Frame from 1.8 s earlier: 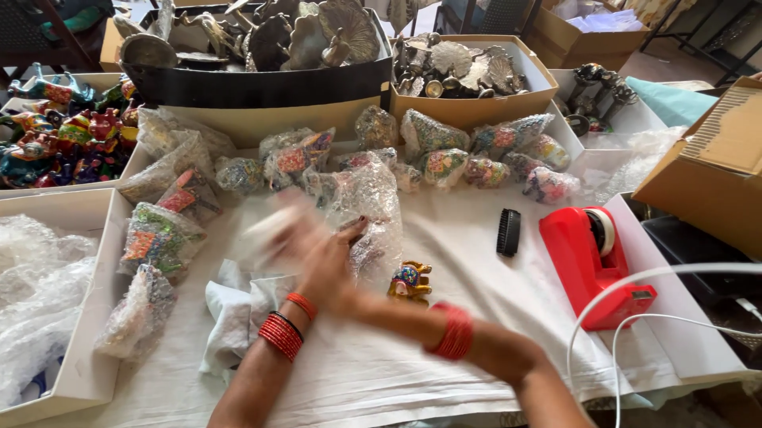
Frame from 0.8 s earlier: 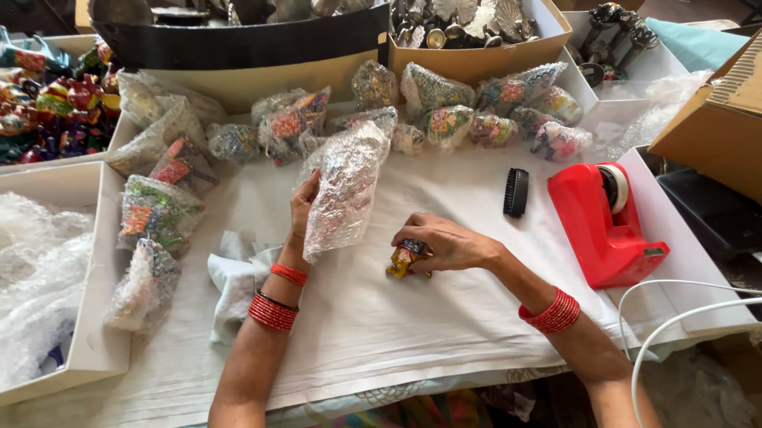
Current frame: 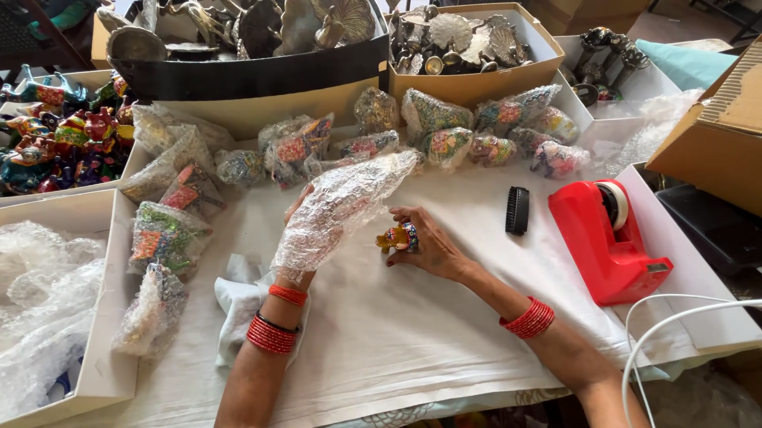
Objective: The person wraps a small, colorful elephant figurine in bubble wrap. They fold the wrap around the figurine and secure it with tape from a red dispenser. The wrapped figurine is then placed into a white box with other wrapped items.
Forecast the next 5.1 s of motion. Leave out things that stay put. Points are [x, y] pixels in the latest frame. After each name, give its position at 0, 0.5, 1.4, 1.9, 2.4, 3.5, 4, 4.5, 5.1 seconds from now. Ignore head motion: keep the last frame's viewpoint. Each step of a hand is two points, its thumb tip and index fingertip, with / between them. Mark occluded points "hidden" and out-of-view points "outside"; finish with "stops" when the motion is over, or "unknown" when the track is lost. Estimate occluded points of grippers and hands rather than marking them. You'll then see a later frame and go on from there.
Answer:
bubble wrap sheet: [343, 208] [375, 232] [399, 220] [390, 226] [409, 200] [394, 226] [395, 237] [394, 243] [401, 240]
left hand: [343, 204]/[355, 183] [362, 207]/[384, 195] [361, 215]/[377, 214] [354, 218]/[348, 213] [402, 245]/[403, 216] [377, 265]/[359, 213] [361, 260]/[335, 217] [364, 259]/[347, 218] [406, 248]/[395, 232]
right hand: [388, 262]/[394, 212] [438, 221]/[425, 190] [457, 200]/[462, 184] [440, 211]/[450, 190] [409, 240]/[405, 211] [423, 260]/[430, 215] [445, 232]/[452, 202] [436, 247]/[441, 210] [446, 234]/[444, 201]

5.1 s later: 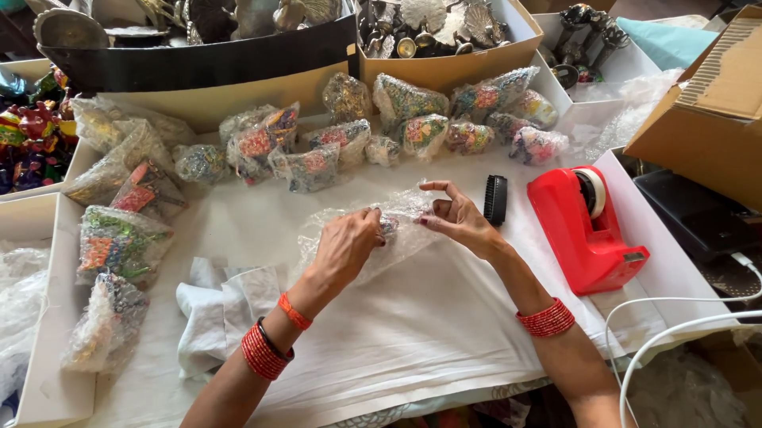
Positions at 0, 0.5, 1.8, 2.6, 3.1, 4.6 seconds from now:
small colorful elephant figurine: [381, 226] [382, 229] [409, 244] [394, 249] [389, 250] [387, 264]
bubble wrap sheet: [379, 231] [393, 232] [356, 223] [396, 251] [389, 246] [391, 268]
left hand: [383, 238]/[372, 223] [388, 247]/[376, 220] [413, 279]/[403, 233] [397, 267]/[374, 211] [384, 272]/[382, 230] [372, 238]/[371, 250]
right hand: [424, 224]/[422, 189] [427, 236]/[434, 188] [402, 262]/[397, 208] [403, 275]/[401, 221] [397, 274]/[399, 216] [392, 287]/[380, 242]

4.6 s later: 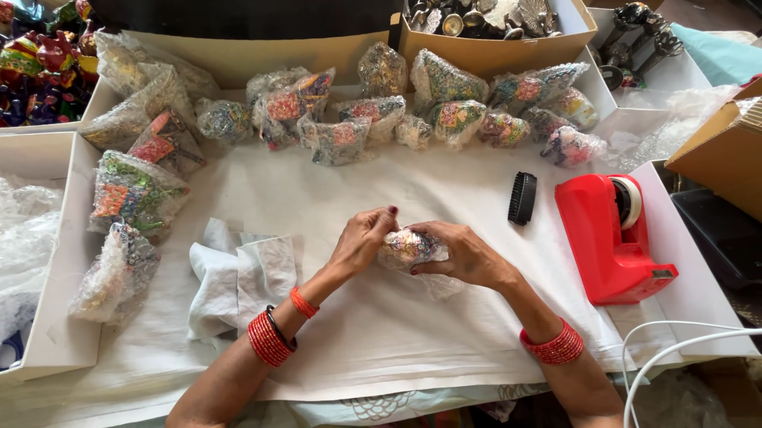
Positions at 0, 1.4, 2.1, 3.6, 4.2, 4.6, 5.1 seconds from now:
small colorful elephant figurine: [411, 247] [378, 190] [396, 207] [395, 206] [413, 233] [419, 241] [405, 239]
bubble wrap sheet: [414, 252] [398, 190] [416, 205] [417, 201] [436, 232] [441, 243] [416, 241]
left hand: [397, 219]/[393, 231] [386, 200]/[363, 184] [402, 216]/[383, 195] [396, 216]/[405, 204] [411, 241]/[425, 226] [409, 256]/[419, 232] [394, 244]/[409, 230]
right hand: [414, 272]/[407, 225] [427, 239]/[427, 202] [414, 235]/[408, 222] [437, 225]/[433, 222] [440, 238]/[439, 211] [445, 235]/[465, 169] [487, 244]/[465, 185]

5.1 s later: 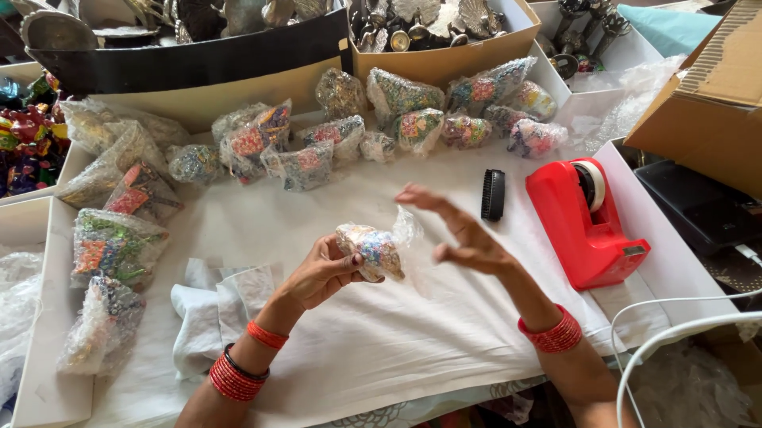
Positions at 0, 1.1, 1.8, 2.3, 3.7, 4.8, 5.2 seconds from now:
small colorful elephant figurine: [369, 248] [350, 226] [352, 227] [350, 223] [360, 240] [390, 288] [395, 282]
bubble wrap sheet: [380, 248] [362, 227] [360, 227] [365, 221] [366, 241] [393, 286] [395, 279]
left hand: [358, 254]/[374, 239] [344, 233]/[355, 219] [347, 237]/[354, 217] [344, 233]/[352, 215] [344, 243]/[361, 225] [384, 321]/[398, 270] [395, 313]/[403, 264]
right hand: [437, 241]/[412, 191] [404, 243]/[403, 218] [404, 236]/[397, 233] [411, 230]/[415, 223] [413, 252]/[406, 248] [414, 246]/[418, 232] [413, 254]/[420, 234]

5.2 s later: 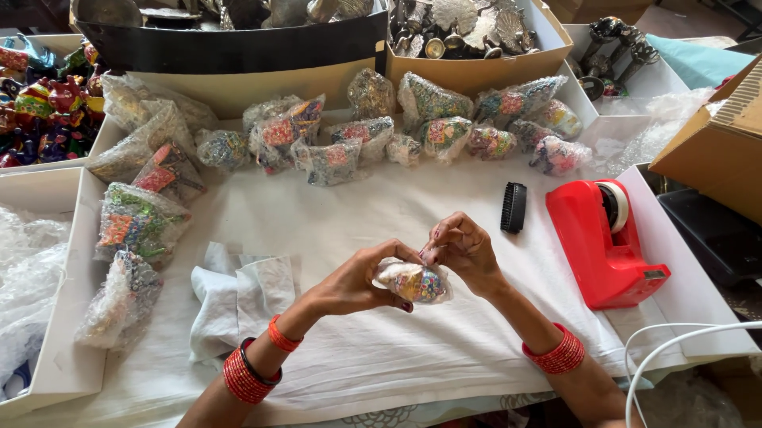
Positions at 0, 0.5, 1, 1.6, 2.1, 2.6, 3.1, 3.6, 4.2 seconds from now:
small colorful elephant figurine: [412, 282] [417, 280] [411, 272] [403, 266] [405, 261] [398, 242] [397, 258] [399, 279] [403, 245]
bubble wrap sheet: [412, 279] [417, 273] [414, 264] [402, 260] [406, 259] [399, 242] [397, 259] [399, 280] [403, 245]
left hand: [411, 313]/[423, 265] [397, 300]/[427, 270] [390, 280]/[424, 261] [384, 278]/[412, 249] [385, 271]/[406, 228] [402, 264]/[400, 237] [381, 256]/[400, 250] [376, 260]/[406, 264] [379, 236]/[376, 214]
right hand: [431, 256]/[439, 237] [433, 253]/[442, 236] [436, 249]/[429, 232] [428, 260]/[413, 235] [400, 292]/[407, 234] [446, 237]/[427, 204] [423, 253]/[406, 221] [414, 286]/[390, 251] [417, 245]/[408, 231]

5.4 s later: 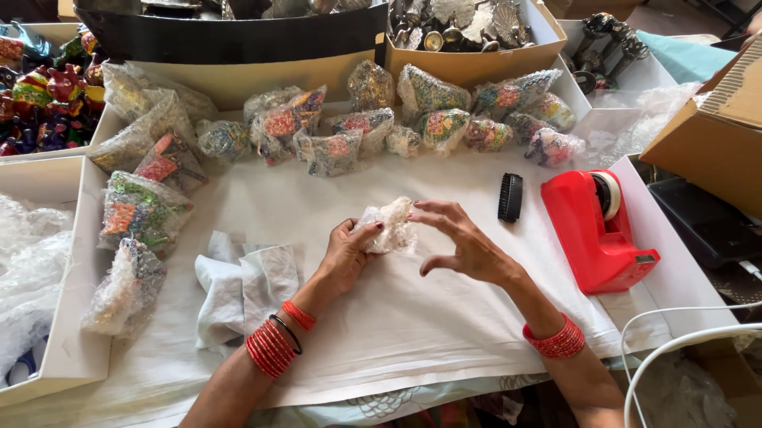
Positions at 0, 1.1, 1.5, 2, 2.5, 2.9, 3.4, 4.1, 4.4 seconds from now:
small colorful elephant figurine: [386, 228] [396, 237] [400, 239] [398, 238] stops
bubble wrap sheet: [388, 227] [397, 240] stops
strip of clear tape: hidden hidden hidden hidden [631, 229] [636, 233] [650, 240] [638, 274] [635, 278]
left hand: [378, 224]/[375, 221] [406, 252]/[384, 232] [408, 253]/[387, 233] [404, 245]/[387, 230] [406, 243]/[388, 229] [408, 243]/[390, 230] [406, 243]/[388, 231] stops
right hand: [418, 269]/[410, 215] [409, 260]/[426, 195] [410, 269]/[421, 200] [512, 231]/[512, 217] [645, 243]/[635, 240] [659, 250]/[652, 249] [686, 263]/[674, 259] [648, 280]/[641, 284] [640, 294]/[629, 291]

